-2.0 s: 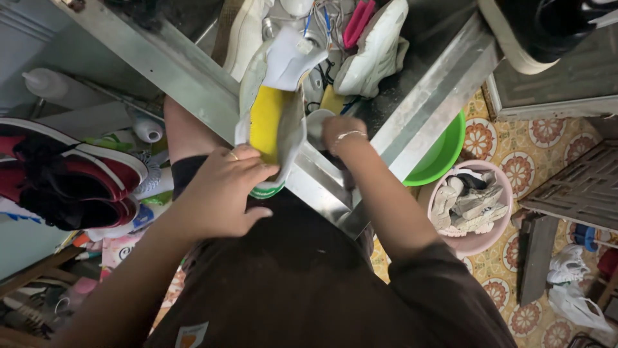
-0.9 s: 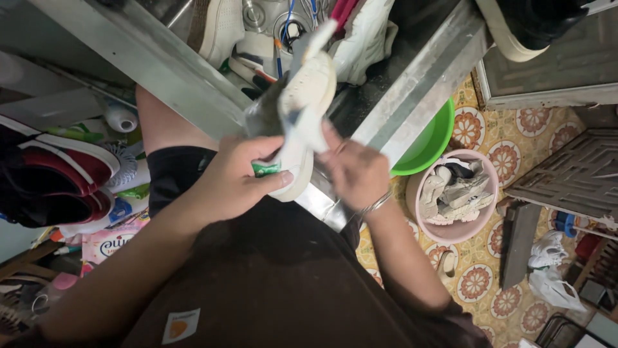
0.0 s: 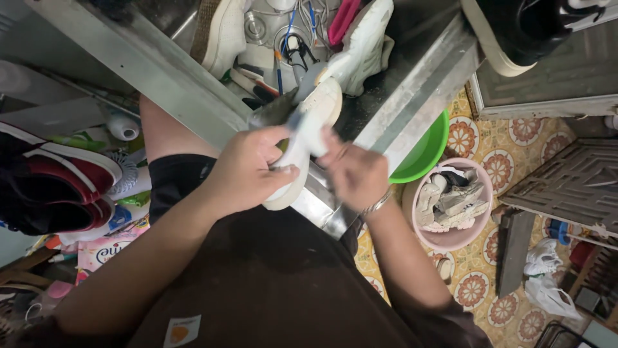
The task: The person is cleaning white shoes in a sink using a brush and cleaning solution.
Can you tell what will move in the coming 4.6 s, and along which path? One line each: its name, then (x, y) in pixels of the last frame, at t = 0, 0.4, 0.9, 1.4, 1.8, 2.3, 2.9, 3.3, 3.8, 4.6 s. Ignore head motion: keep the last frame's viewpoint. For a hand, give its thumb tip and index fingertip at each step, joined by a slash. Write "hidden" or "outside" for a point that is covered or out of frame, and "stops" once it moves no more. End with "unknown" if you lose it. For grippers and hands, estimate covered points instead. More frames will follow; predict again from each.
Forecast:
white sneaker with green heel tab and yellow insole: (301, 133) (308, 133) (307, 134) (253, 124) (276, 122) (283, 122) (306, 117) (312, 113) (316, 116) (318, 116)
white scrub brush with blue bristles: (309, 131) (283, 156) (301, 135) (317, 132) (323, 130) (334, 124) (318, 162) (319, 173) (312, 187) (309, 185)
left hand: (296, 172)/(306, 140) (295, 175)/(300, 146) (290, 181)/(296, 144) (241, 158)/(242, 126) (270, 206)/(262, 133) (287, 193)/(292, 140) (317, 188)/(317, 154) (313, 183)/(320, 148) (315, 187)/(328, 151) (315, 191)/(323, 151)
right hand: (321, 161)/(320, 139) (316, 170)/(307, 146) (321, 160)/(314, 137) (333, 137)/(330, 134) (295, 143)/(296, 125) (346, 154)/(350, 123) (332, 183)/(333, 180) (334, 190)/(331, 169) (323, 205)/(322, 183) (320, 207)/(319, 184)

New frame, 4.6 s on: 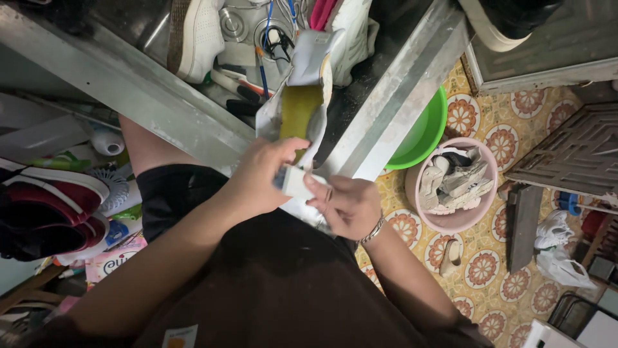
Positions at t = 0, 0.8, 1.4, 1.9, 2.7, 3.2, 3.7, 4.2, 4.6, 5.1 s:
white sneaker with green heel tab and yellow insole: (297, 110) (301, 111) (305, 112) (302, 116) (288, 133) (306, 152) (314, 154) (312, 155) (307, 155) (275, 132)
white scrub brush with blue bristles: (295, 182) (312, 154) (310, 141) (327, 106) (280, 166) (344, 136) (314, 168) (313, 152) (311, 149) (363, 92)
left hand: (302, 187)/(306, 146) (304, 183)/(295, 160) (302, 183)/(298, 154) (293, 186)/(304, 126) (275, 181)/(291, 138) (292, 177)/(305, 156) (290, 193)/(316, 161) (286, 194)/(295, 176) (289, 194)/(302, 168) (254, 177)/(271, 123)
right hand: (309, 203)/(306, 180) (327, 172)/(325, 160) (321, 161)/(321, 158) (336, 133)/(338, 117) (299, 190)/(295, 163) (348, 162)/(354, 140) (330, 189)/(334, 186) (331, 181)/(330, 157) (332, 171)/(339, 172) (365, 120)/(367, 98)

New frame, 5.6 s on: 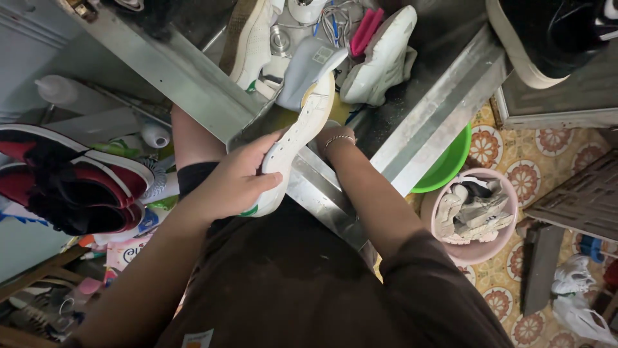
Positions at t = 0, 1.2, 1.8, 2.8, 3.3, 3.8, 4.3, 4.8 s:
white sneaker with green heel tab and yellow insole: (293, 130) (319, 157) (322, 157) (317, 158) (330, 150) (320, 139) (322, 134) (316, 131)
white scrub brush with blue bristles: hidden (334, 154) (348, 141) (350, 138) (342, 156) (337, 160) (337, 155) (365, 137)
left hand: (281, 179)/(294, 131) (314, 180)/(327, 144) (318, 184)/(330, 148) (317, 184)/(331, 146) (331, 175)/(342, 130) (310, 205)/(321, 166) (306, 190)/(326, 156) (322, 188)/(317, 184)
right hand: (325, 141)/(326, 137) (346, 177)/(351, 153) (356, 166)/(362, 145) (354, 169)/(358, 161) (351, 179)/(356, 158) (346, 185)/(350, 163) (348, 180)/(350, 161) (355, 160)/(375, 140)

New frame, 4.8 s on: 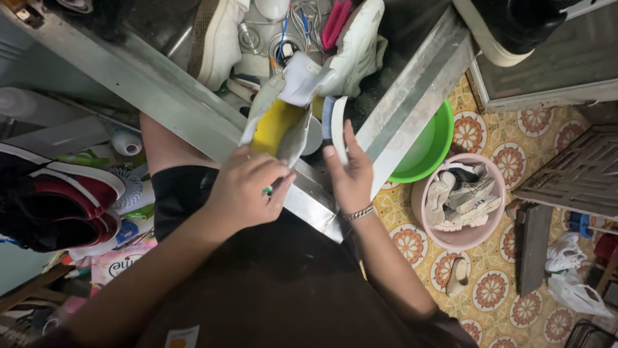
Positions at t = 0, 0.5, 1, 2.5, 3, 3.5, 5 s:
white sneaker with green heel tab and yellow insole: (280, 121) (268, 112) (267, 96) (301, 30) (346, 95) (345, 99) (354, 110)
white scrub brush with blue bristles: (335, 126) (320, 102) (324, 96) (356, 108) (333, 147) (354, 131) (339, 161)
left hand: (291, 178)/(285, 174) (285, 205)/(286, 175) (231, 107)/(266, 110) (278, 50)/(286, 44) (336, 90)/(341, 93) (336, 90)/(339, 99) (348, 100)/(350, 106)
right hand: (327, 150)/(346, 127) (299, 142)/(298, 120) (301, 138)/(313, 110) (372, 147)/(372, 117) (334, 161)/(334, 139) (363, 150)/(363, 130) (339, 171)/(332, 157)

